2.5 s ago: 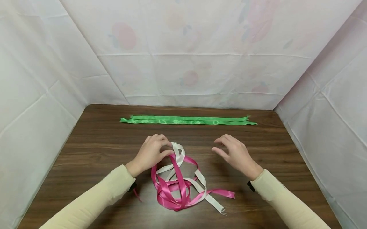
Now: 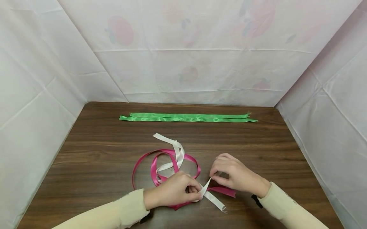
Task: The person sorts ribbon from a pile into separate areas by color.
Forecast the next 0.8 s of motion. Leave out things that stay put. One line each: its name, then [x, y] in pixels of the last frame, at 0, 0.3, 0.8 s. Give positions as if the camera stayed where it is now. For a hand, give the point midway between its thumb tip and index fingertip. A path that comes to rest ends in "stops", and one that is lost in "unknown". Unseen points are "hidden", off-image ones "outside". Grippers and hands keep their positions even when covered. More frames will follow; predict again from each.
white satin ribbon: [204, 189] [206, 186] [203, 175]
left hand: [197, 198] [198, 195] [195, 183]
right hand: [207, 179] [214, 167] [227, 151]

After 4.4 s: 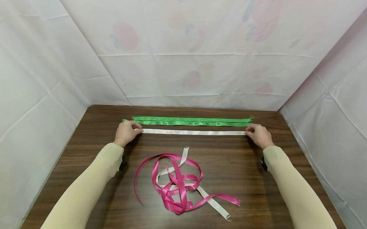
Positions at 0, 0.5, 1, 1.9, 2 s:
right hand: [241, 132] [244, 130] [248, 130] [256, 127] [256, 126]

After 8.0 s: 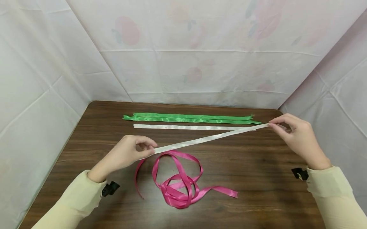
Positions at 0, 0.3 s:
left hand: [149, 152] [141, 148]

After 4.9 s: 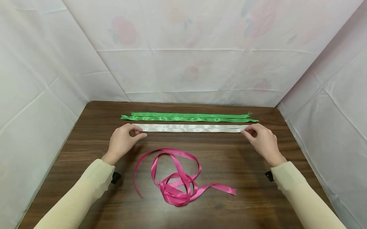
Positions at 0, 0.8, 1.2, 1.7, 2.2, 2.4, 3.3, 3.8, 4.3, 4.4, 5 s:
pink satin ribbon: [182, 154] [182, 154] [182, 154] [180, 152] [180, 159] [180, 158] [182, 144] [186, 140] [189, 138] stops
left hand: [138, 134] [141, 152] [140, 156] [140, 159] [134, 164] [132, 162] [130, 148] [129, 144] [126, 139] [126, 138] [132, 138]
right hand: [239, 132] [217, 146] [200, 157] [191, 165] [196, 164] [198, 161] [223, 145] [235, 140] [243, 138] stops

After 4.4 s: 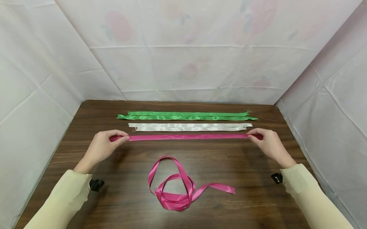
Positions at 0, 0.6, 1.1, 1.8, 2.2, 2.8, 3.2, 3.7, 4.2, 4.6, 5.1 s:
left hand: [123, 139] [129, 138] [131, 138] [127, 138] [124, 139] [119, 139] [118, 138] [122, 137] [133, 145] [142, 154] [153, 161]
right hand: [244, 137] [242, 137] [239, 139] [242, 137] [243, 137] [247, 136] [248, 136] [241, 136] [226, 141] [209, 151] [192, 164]

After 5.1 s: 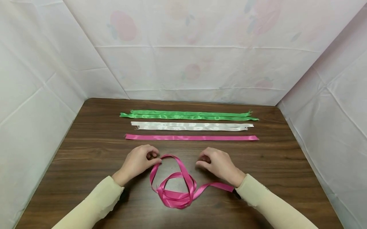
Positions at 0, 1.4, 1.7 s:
pink satin ribbon: [183, 169] [181, 160] [183, 158]
right hand: [193, 163] [188, 172] [196, 164]

